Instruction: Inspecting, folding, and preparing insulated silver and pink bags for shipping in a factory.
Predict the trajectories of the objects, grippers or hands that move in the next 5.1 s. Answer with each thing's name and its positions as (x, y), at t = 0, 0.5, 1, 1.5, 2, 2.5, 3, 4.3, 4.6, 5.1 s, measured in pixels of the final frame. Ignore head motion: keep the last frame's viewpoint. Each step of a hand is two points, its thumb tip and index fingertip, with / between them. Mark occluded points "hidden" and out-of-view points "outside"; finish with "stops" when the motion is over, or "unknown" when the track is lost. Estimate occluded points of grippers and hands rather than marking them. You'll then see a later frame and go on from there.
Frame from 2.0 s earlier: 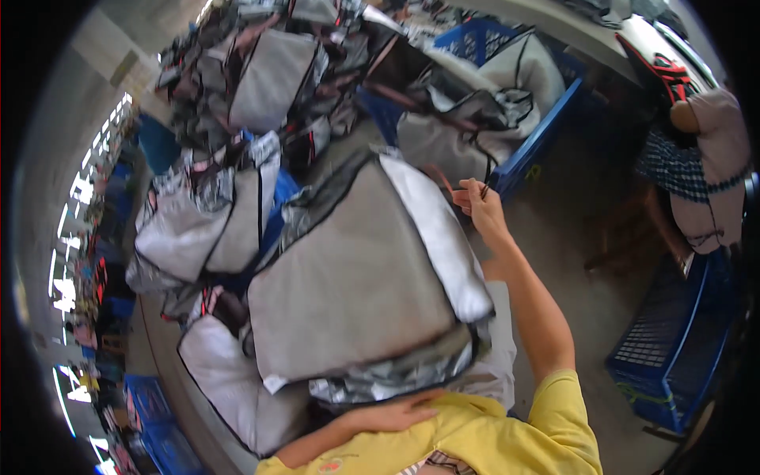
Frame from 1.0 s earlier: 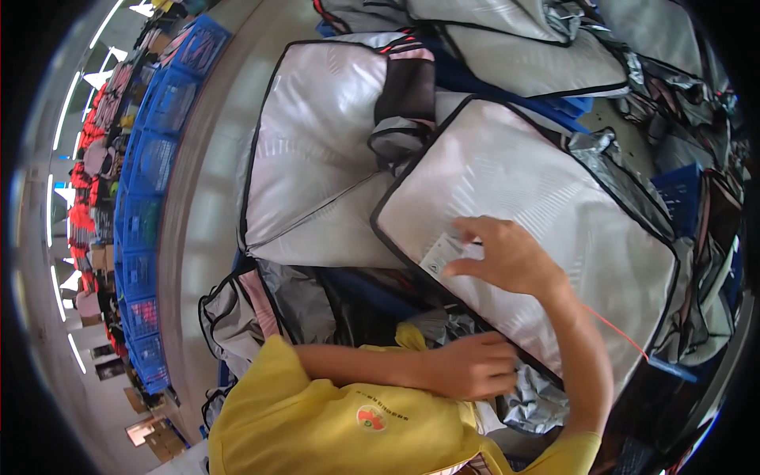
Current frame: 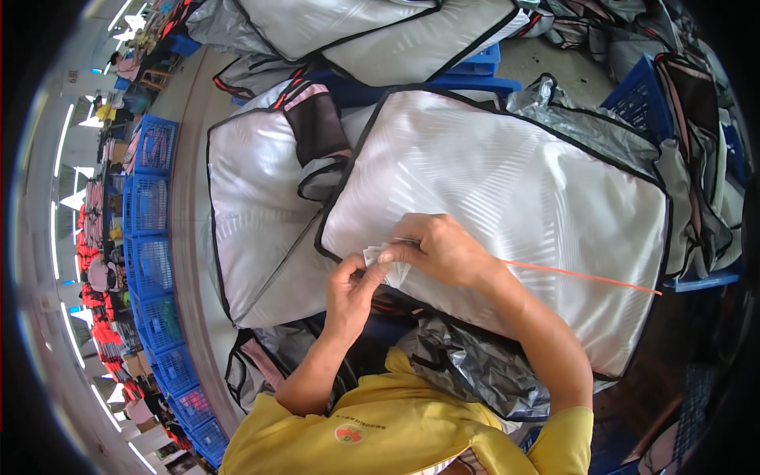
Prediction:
silver and pink insulated bag: (499, 226) (500, 229) (501, 231) (503, 230) (511, 233) (511, 229) (504, 217) (528, 230) (528, 229) (553, 275)
thread snips with orange cord: (406, 242) (403, 241) (427, 224) (418, 231) (433, 219) (451, 208) (677, 380) hidden hidden hidden
left hand: (386, 267)/(380, 273) (381, 264)/(382, 270) (376, 261)/(384, 259) (368, 264)/(377, 250) (366, 264)/(375, 249) (369, 265)/(378, 252) (359, 257)/(367, 247) unknown
right hand: (390, 254)/(394, 245) (381, 253)/(394, 249) (406, 251)/(406, 235) (400, 242)/(407, 238) (410, 223)/(411, 240) (431, 206)/(421, 228) (706, 392)/(724, 344) (623, 309)/(622, 317) (620, 333)/(615, 339) (568, 393)/(557, 404)

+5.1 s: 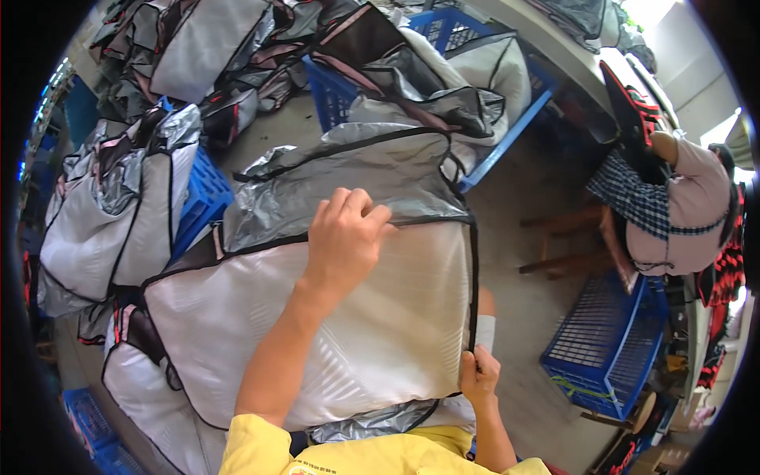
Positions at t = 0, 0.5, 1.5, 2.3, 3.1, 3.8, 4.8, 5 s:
silver and pink insulated bag: (338, 303) (319, 309) (314, 301) (308, 304) (313, 306) (312, 312) (306, 312) (300, 315)
thread snips with orange cord: hidden (494, 265) (419, 217) (413, 231) (425, 228) (432, 279) (497, 257) (525, 219)
left hand: (390, 230)/(384, 222) (378, 219)/(371, 222) (375, 211)/(375, 217) (376, 215)/(377, 218) (382, 257)/(385, 235) (390, 273)/(390, 251) (402, 273)/(401, 253) (402, 267)/(399, 263)
right hand: (463, 351)/(470, 364) (488, 278)/(499, 259) (420, 225)/(417, 206) (414, 241)/(419, 221) (408, 238)/(420, 234) (426, 287)/(443, 267) (480, 255)/(496, 238) (505, 215)/(517, 211)

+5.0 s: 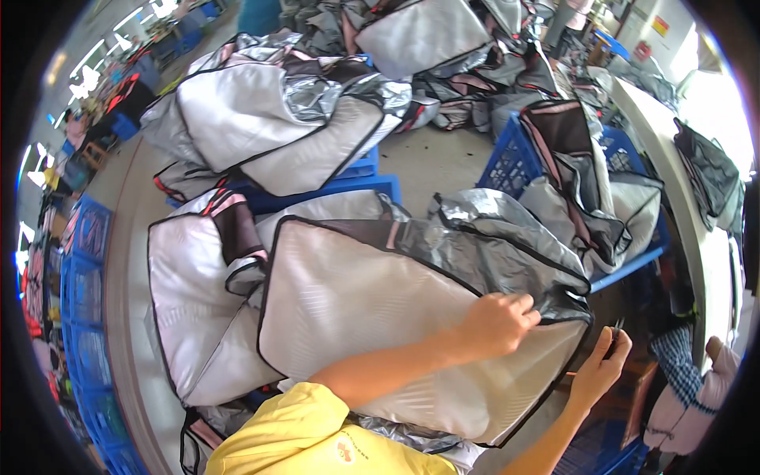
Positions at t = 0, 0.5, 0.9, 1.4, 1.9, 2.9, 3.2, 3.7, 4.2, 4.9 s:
silver and pink insulated bag: (422, 315) (415, 317) (503, 331) (487, 259) (480, 251) (484, 280) (458, 291) (470, 310) (489, 312) (460, 318)
thread snips with orange cord: (614, 338) (613, 351) (612, 363) (567, 345) (563, 360) (553, 387) hidden hidden hidden hidden
left hand: (524, 326)/(524, 321) (521, 338)/(529, 319) (386, 266)/(390, 254) (420, 320)/(427, 310) (419, 318)/(418, 303) (389, 338)/(410, 328) (399, 374)/(412, 362) (380, 386)/(393, 372) (465, 327)/(474, 315) (476, 391)/(488, 376)
right hand: (606, 329)/(611, 330) (581, 326)/(579, 323) (605, 348)/(606, 348) (561, 332)/(560, 332) (595, 305)/(608, 300) (554, 377)/(559, 370) (581, 373)/(590, 352) (489, 386)/(502, 367) (461, 393)/(479, 379) (537, 406)/(546, 394)

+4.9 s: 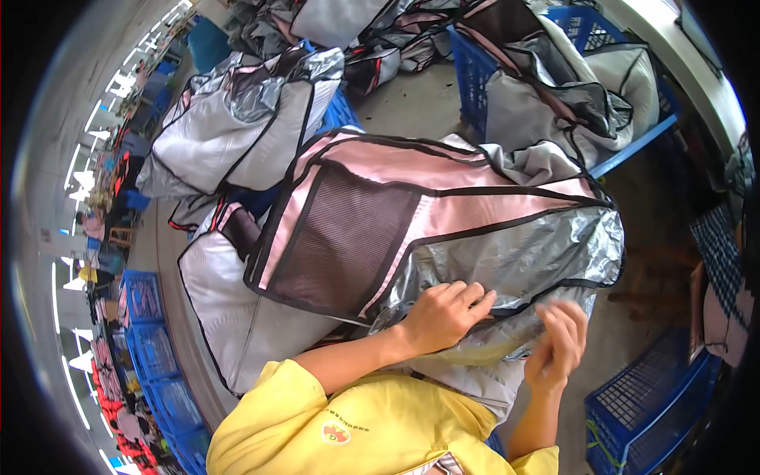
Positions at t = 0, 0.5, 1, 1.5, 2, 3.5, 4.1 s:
silver and pink insulated bag: (439, 237) (427, 232) (426, 225) (425, 224) (472, 241) (428, 191) (439, 195)
thread snips with orange cord: hidden hidden hidden hidden hidden (551, 233) (534, 314)
left hand: (481, 315)/(490, 295) (478, 315)/(484, 305) (478, 309)/(484, 298) (474, 316)/(473, 310) (464, 182)/(471, 146) (378, 278)/(367, 268) (444, 238)/(417, 230)
right hand: (546, 322)/(549, 305) (512, 305)/(507, 276) (507, 301)/(501, 277) (505, 302)/(499, 280) (481, 316)/(486, 291) (543, 233)/(549, 225) (529, 303)/(535, 296)

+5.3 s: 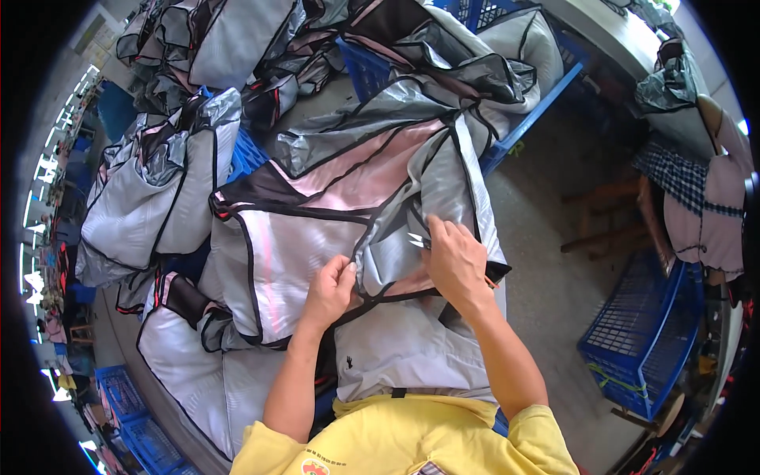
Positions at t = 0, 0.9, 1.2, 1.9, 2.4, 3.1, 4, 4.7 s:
silver and pink insulated bag: (362, 214) (369, 213) (385, 208) (382, 218) (366, 229) (368, 220) (362, 226) (346, 224)
thread snips with orange cord: (422, 241) (504, 293) (513, 275) (516, 285) (501, 285) (493, 298) hidden hidden
left hand: (351, 266)/(353, 277) (389, 256)/(391, 256) (389, 182)/(391, 179) (365, 339)/(390, 318) (379, 296)/(373, 294) (329, 274)/(333, 276) (460, 315)/(471, 281) (464, 313)/(477, 280)
right hand: (430, 250)/(428, 226) (483, 298)/(480, 285) (488, 277)/(486, 268) (498, 289)/(497, 288) (496, 289)/(490, 285) (483, 302)/(478, 299) (486, 302)/(485, 296) (482, 205)/(498, 185)

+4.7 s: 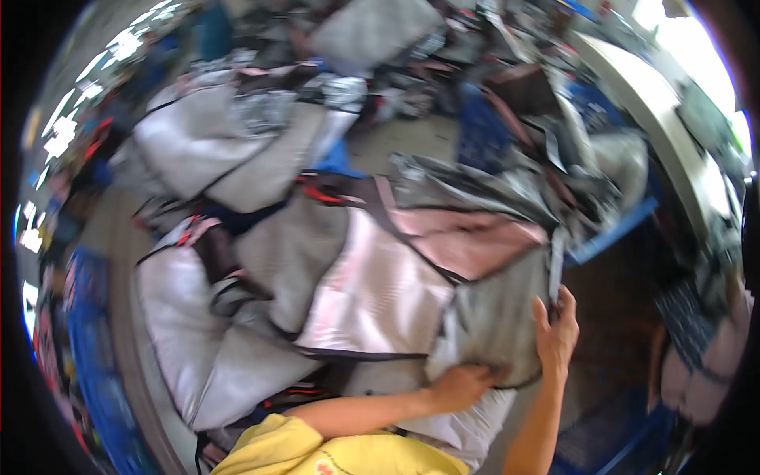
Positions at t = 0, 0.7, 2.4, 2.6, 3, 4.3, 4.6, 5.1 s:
silver and pink insulated bag: (416, 267) (415, 262) (447, 271) (479, 277) (456, 229) (445, 259) (434, 254) (446, 262)
thread snips with orange cord: hidden hidden (530, 342) (553, 364) (529, 354) hidden hidden hidden
left hand: (482, 388)/(508, 365) (484, 384)/(507, 361) (405, 284)/(395, 251) (413, 277)/(376, 252) (398, 351)/(390, 342) (388, 372)/(379, 353) (385, 371)/(377, 353) (418, 364)/(410, 354)
right hand: (541, 304)/(560, 292) (536, 297)/(547, 287) (520, 331)/(531, 317) (546, 343)/(550, 334) (518, 344)/(525, 334) (525, 320)/(531, 304) (527, 316)/(531, 291) (517, 334)/(520, 313)

